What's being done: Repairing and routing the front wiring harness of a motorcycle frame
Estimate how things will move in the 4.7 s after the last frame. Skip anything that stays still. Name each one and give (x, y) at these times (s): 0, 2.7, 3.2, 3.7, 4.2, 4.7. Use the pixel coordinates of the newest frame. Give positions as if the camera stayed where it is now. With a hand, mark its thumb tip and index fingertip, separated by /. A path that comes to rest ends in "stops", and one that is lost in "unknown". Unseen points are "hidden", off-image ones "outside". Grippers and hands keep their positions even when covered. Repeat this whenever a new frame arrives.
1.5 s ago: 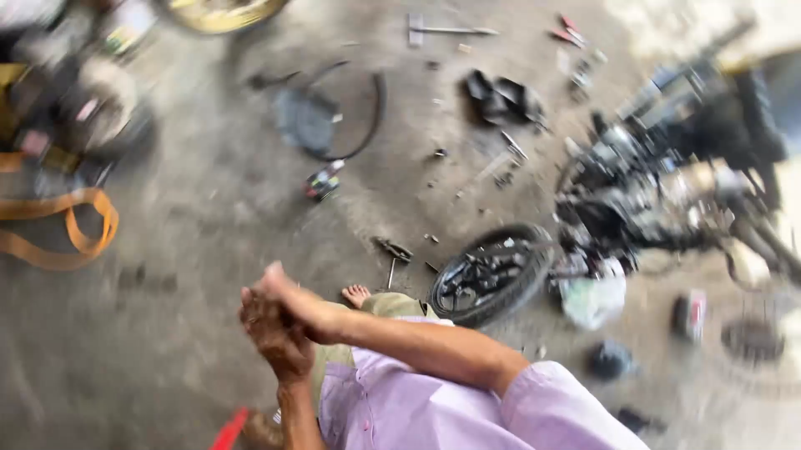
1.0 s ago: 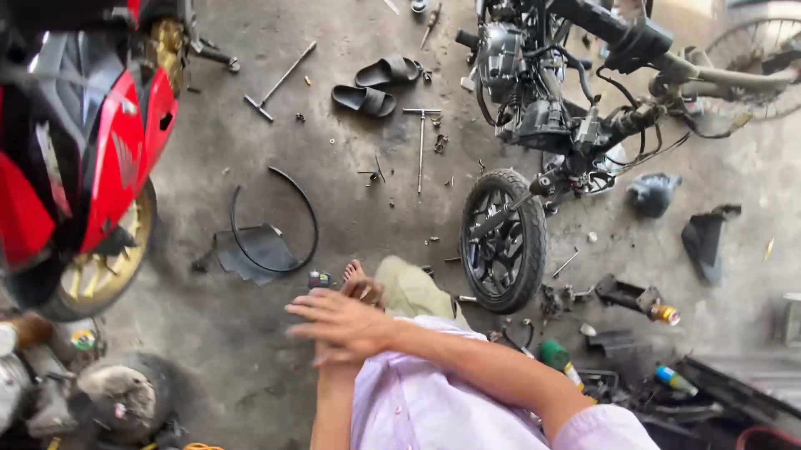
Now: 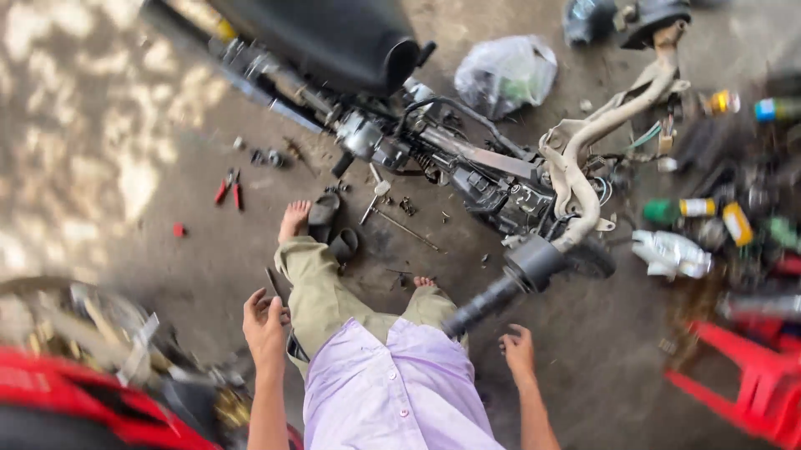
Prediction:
silver utility knife blade: hidden (278, 179) (318, 167) (374, 151) (453, 127) hidden
black taped wiring harness: (466, 112) (466, 112) (466, 112) (466, 112) (488, 127) (488, 134)
left hand: (274, 299)/(266, 291) (275, 181)/(270, 179) unknown
right hand: (505, 338)/(510, 324) (425, 225)/(425, 226) (425, 215)/(427, 217) (455, 182)/(460, 178) (506, 152)/(510, 153) (496, 148)/(505, 146)

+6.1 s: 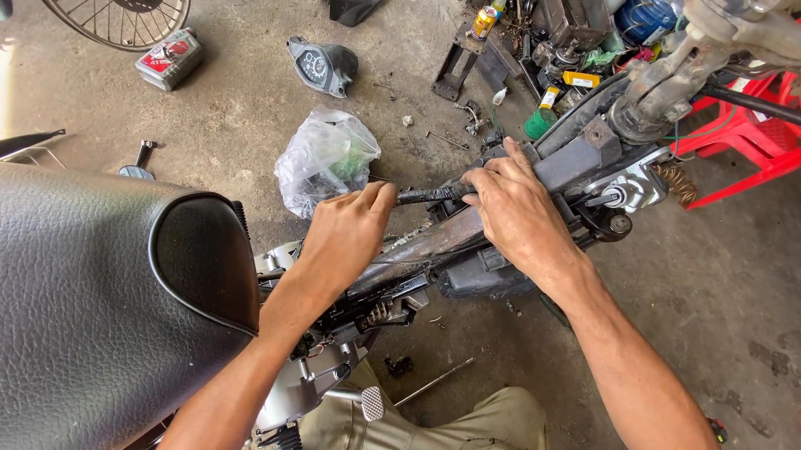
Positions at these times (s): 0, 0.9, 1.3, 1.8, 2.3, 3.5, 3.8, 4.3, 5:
silver utility knife blade: hidden hidden (397, 203) hidden hidden hidden hidden (432, 368) (432, 368)
black taped wiring harness: (413, 196) (442, 195) (410, 198) (429, 197) (437, 198) (384, 205) (392, 200) (394, 196) (444, 192)
left hand: (380, 203)/(391, 203) (417, 197)/(426, 197) (374, 210)/(382, 205) (402, 207)/(416, 199) (415, 202)/(427, 201) (407, 370)/(425, 353) (437, 387)/(441, 383) (448, 267)/(451, 258) (425, 188)/(414, 203)
right hand: (468, 196)/(467, 184) (466, 196)/(467, 184) (464, 195)/(465, 184) (455, 205)/(462, 182) (458, 205)/(459, 184) (453, 209)/(465, 189) (454, 210)/(465, 177) (454, 207)/(463, 185) (458, 205)/(466, 191)

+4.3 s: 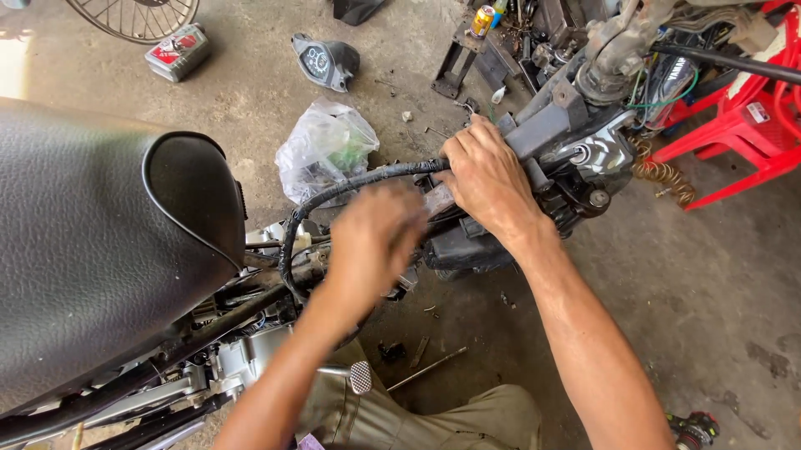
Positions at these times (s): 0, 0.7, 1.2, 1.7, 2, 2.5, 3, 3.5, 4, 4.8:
black taped wiring harness: (382, 174) (431, 169) (432, 169) (430, 168) (438, 167) (433, 168) (440, 168) (405, 173) (432, 169) (391, 176)
left hand: (427, 233)/(430, 224) (409, 161)/(399, 176) (414, 161)/(409, 167) (424, 159)/(406, 166) (421, 159)/(409, 170) (417, 160)/(408, 166) (422, 162)/(413, 170) (425, 155)/(425, 159) (426, 162)/(429, 159) (402, 105)/(385, 119)

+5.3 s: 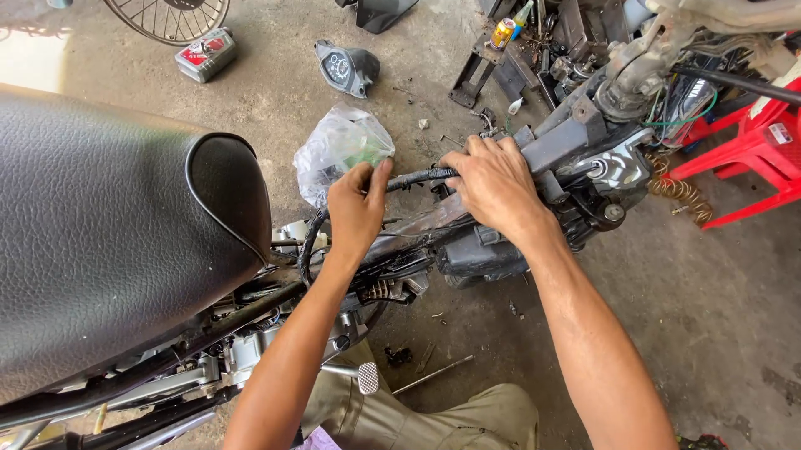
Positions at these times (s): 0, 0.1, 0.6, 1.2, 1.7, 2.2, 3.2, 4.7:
black taped wiring harness: (403, 181) (405, 178) (396, 179) (396, 180) (442, 169) (429, 173) (444, 173) (447, 179)
left hand: (392, 170)/(384, 194) (394, 192)/(380, 185) (414, 185)/(418, 186) (442, 346)/(461, 304) (422, 173)/(434, 157) (424, 157)/(421, 168) (435, 180)/(442, 174) (435, 177)/(445, 173)
right hand: (451, 180)/(448, 175) (450, 180)/(447, 172) (451, 178)/(446, 160) (445, 185)/(446, 155) (458, 182)/(453, 165) (456, 181)/(453, 171) (448, 187)/(449, 183) (450, 196)/(449, 189)

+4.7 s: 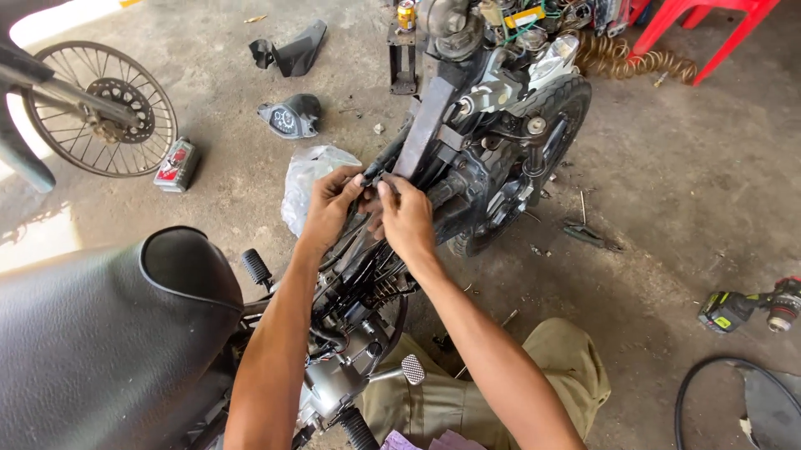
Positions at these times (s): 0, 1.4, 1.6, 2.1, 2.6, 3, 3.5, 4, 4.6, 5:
black taped wiring harness: (373, 174) (382, 163) (381, 168) (371, 177) (371, 174) (375, 172) (365, 177) (359, 184) (369, 170) (378, 163)
left hand: (361, 177)/(369, 170) (370, 177)/(370, 176) (365, 177)/(365, 177) (357, 176)/(356, 154) (372, 182)/(362, 159) (360, 165)/(365, 162) (354, 156)/(363, 158) (372, 196)/(365, 159) (360, 169)/(364, 171) (379, 175)/(381, 170)
right hand: (380, 187)/(383, 180) (562, 322)/(561, 320) (624, 342)/(628, 344) unknown

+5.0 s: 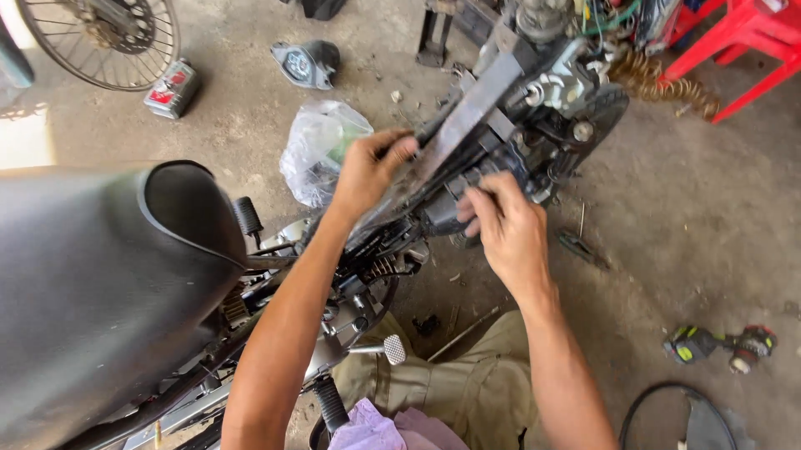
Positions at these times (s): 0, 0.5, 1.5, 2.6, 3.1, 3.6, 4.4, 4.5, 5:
silver utility knife blade: (453, 323) (453, 323) (482, 306) (411, 207) hidden hidden hidden hidden hidden
black taped wiring harness: (423, 135) (338, 283) (430, 152) (372, 162) (409, 136) (415, 130) (403, 129) (405, 127) (408, 134)
left hand: (421, 149)/(421, 144) (418, 174)/(406, 179) (427, 163)/(418, 162) (406, 201)/(425, 218) (396, 150)/(401, 150) (392, 164)/(408, 138) (410, 157)/(414, 136) (405, 154)/(413, 141) (394, 174)/(401, 147)
right hand: (473, 191)/(473, 200) (490, 323)/(485, 323) (476, 312)/(483, 316) (451, 141)/(447, 123) (441, 131)/(447, 125) (438, 135)/(432, 127) stops

